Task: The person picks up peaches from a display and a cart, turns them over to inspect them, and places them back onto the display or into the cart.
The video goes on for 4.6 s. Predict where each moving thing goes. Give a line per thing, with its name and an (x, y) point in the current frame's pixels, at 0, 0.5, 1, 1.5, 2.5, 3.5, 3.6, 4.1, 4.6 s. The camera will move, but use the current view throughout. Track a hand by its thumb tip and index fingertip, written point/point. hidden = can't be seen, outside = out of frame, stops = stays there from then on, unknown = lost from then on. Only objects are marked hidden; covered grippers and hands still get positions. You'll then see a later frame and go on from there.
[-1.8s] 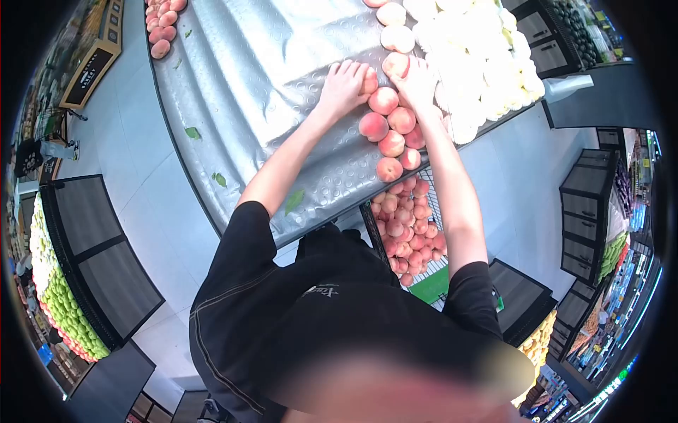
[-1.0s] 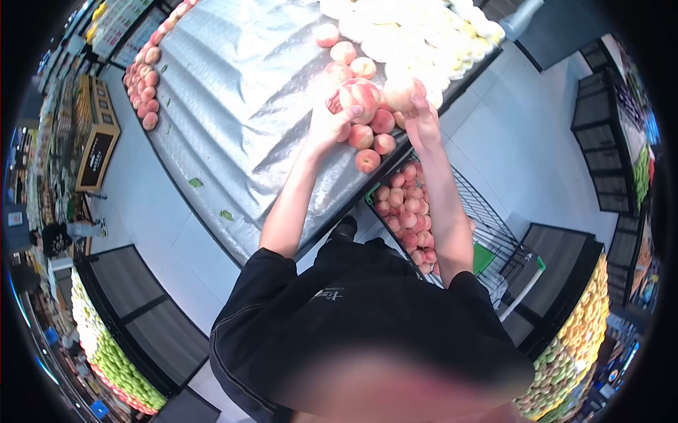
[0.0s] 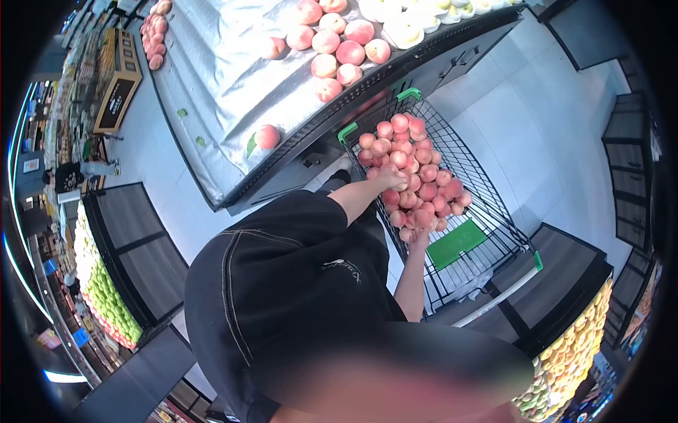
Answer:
pink and cream peach: (267, 136) (267, 136) (267, 136) (256, 165) (384, 148) (349, 101) (322, 85) (262, 64) (261, 63)
pink and cream peach: (272, 48) (272, 48) (299, 112) (315, 121) (421, 172) (418, 125) (401, 109) (363, 64) (346, 64)
left hand: (403, 182)/(400, 180) (358, 165)/(365, 161) (227, 168)/(219, 158) (240, 171)/(231, 158) (375, 167)/(388, 144) (315, 109)/(366, 103) (280, 88)/(343, 91) (211, 67)/(258, 58) (218, 65)/(226, 40)
right hand: (428, 223)/(420, 224) (418, 189)/(414, 188) (267, 120)/(271, 98) (279, 127)/(296, 110) (417, 196)/(428, 166) (468, 148)/(412, 118) (441, 120)/(377, 104) (345, 47)/(284, 45) (263, 63)/(297, 19)

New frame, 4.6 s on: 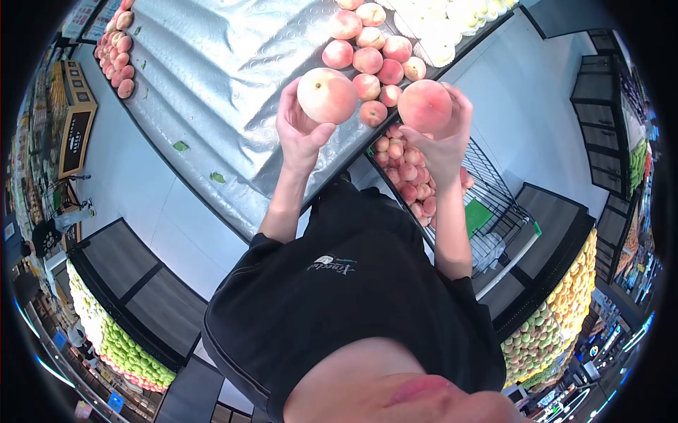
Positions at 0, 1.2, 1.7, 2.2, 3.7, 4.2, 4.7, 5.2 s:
pink and cream peach: (326, 96) (422, 176) hidden hidden hidden hidden hidden hidden
pink and cream peach: (425, 106) (435, 206) hidden hidden hidden hidden hidden hidden
pale pink peach: (338, 54) (338, 54) (338, 54) (338, 54) (334, 54) (318, 55) (313, 83) (324, 69)
red and yellow peach: (344, 24) (344, 24) (344, 24) (344, 24) (357, 25) (417, 69) (437, 105) (401, 95)
left hand: (337, 124)/(310, 76) (422, 168)/(413, 172) (440, 174)/(436, 170) (343, 64)/(326, 45) (346, 69)/(322, 48) (295, 83)/(315, 39) (270, 135)/(325, 60) (295, 97)/(330, 63)
right hand: (398, 129)/(442, 86) (444, 205)/(429, 203) (426, 209)/(422, 209) (403, 68)/(405, 57) (346, 34)/(368, 26) (461, 92)/(415, 52) (417, 135)/(493, 97) (442, 101)/(394, 89)

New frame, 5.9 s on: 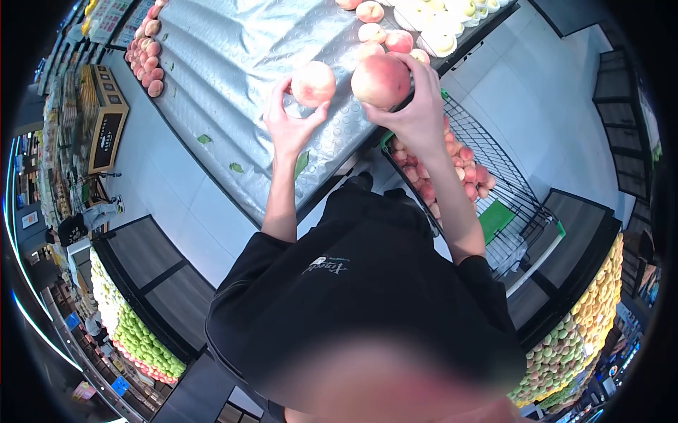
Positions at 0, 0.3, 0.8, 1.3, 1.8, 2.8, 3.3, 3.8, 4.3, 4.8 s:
pale pink peach: (314, 84) (303, 86) (332, 85) (456, 151) (451, 167) hidden hidden hidden hidden hidden
red and yellow peach: (381, 81) (373, 79) (418, 92) (462, 197) (462, 219) hidden hidden hidden hidden hidden
pink peach: (370, 53) (370, 53) (370, 53) (370, 53) (370, 53) (371, 52) (332, 65) (320, 65) (294, 48) (314, 39)
red-pink peach: (399, 42) (399, 42) (399, 42) (399, 42) (399, 42) (399, 42) (399, 42) (396, 37) (375, 36) (390, 29)
left hand: (327, 103)/(296, 78) (309, 104)/(291, 82) (308, 91)/(344, 79) (455, 146)/(451, 155) (455, 167)/(441, 167) (381, 60)/(361, 48) (335, 68)/(319, 60) (309, 67)/(315, 61) (253, 59)/(309, 35) (334, 59)/(287, 24)
right hand: (370, 103)/(397, 57) (374, 102)/(382, 68) (451, 92)/(409, 76) (469, 193)/(464, 195) (468, 211)/(463, 212) (416, 61)/(417, 55) (385, 44)/(411, 37) (394, 35)/(404, 33) (409, 28)/(356, 23) (383, 56)/(412, 4)

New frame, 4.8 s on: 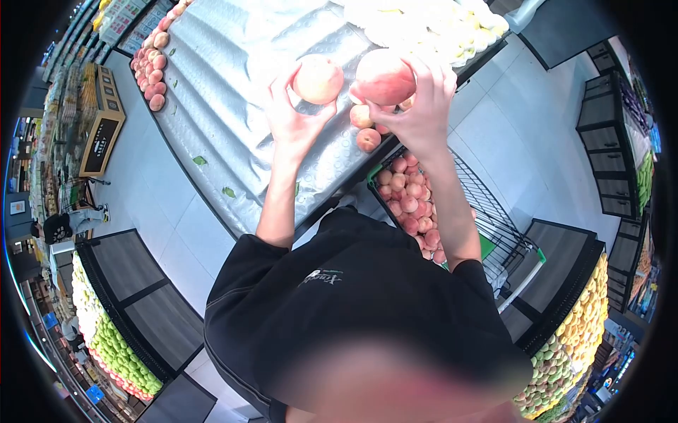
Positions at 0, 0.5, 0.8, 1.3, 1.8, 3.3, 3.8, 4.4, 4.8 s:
pink peach: (318, 79) (315, 82) (354, 95) (414, 196) (412, 202) hidden hidden hidden hidden
red-pink peach: (385, 77) (392, 90) (410, 108) (435, 218) (438, 234) hidden hidden hidden hidden
red and cream peach: (366, 80) (366, 80) (366, 80) (366, 80) (366, 80) (359, 91) (315, 84) (257, 187) (205, 295)
mottled pink peach: (352, 40) (352, 40) (352, 40) (352, 40) (352, 40) (369, 68) (369, 67) (352, 128) (235, 208)
left hand: (334, 101)/(298, 65) (281, 87)/(325, 70) (340, 97)/(361, 89) (422, 189)/(418, 198) (426, 194)/(420, 195) (351, 100)/(361, 83) (313, 91)/(312, 74) (251, 204)/(258, 179) (204, 311)/(202, 287)
right hand: (377, 101)/(406, 58) (428, 89)/(384, 78) (441, 108)/(407, 96) (448, 214)/(431, 216) (430, 234)/(426, 236) (357, 75)/(376, 69) (384, 64)/(370, 63) (387, 139)/(335, 115) (257, 226)/(223, 199)

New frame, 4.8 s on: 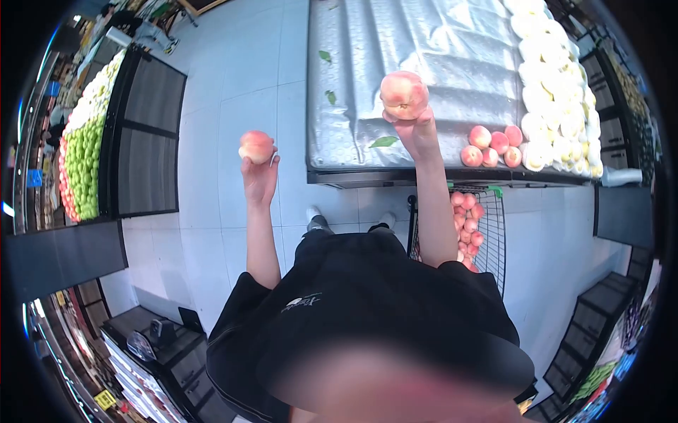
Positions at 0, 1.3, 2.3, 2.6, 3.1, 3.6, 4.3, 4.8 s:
red and cream peach: (256, 147) (197, 74) outside outside outside outside (242, 3) (232, 54)
mottled pink peach: (404, 95) (313, 17) outside outside outside outside hidden hidden
left hand: (244, 159)/(259, 139) (183, 75)/(195, 71) outside outside outside outside outside (211, 43)/(230, 37)
right hand: (434, 119)/(396, 81) (317, 15)/(311, 21) outside outside outside outside outside/(240, 2) (210, 39)/(225, 53)

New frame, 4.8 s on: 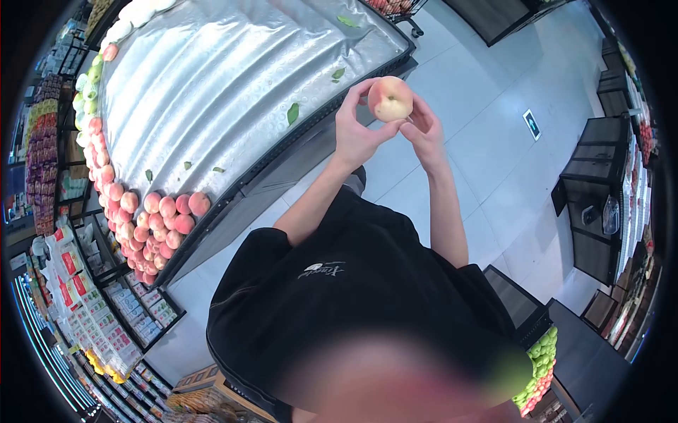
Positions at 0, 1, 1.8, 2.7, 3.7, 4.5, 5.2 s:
red and cream peach: (390, 99) (489, 17) outside outside outside (387, 44) (240, 184)
peach with a brown rotten spot: outside outside outside outside outside (463, 220) (366, 311)
left hand: (402, 124)/(380, 84) (498, 15)/(482, 17) outside outside outside (482, 223)/(463, 218) (371, 323)/(364, 309)
right hand: (398, 125)/(403, 88) (492, 20)/(488, 19) outside outside outside (392, 26)/(379, 53) (240, 168)/(238, 193)

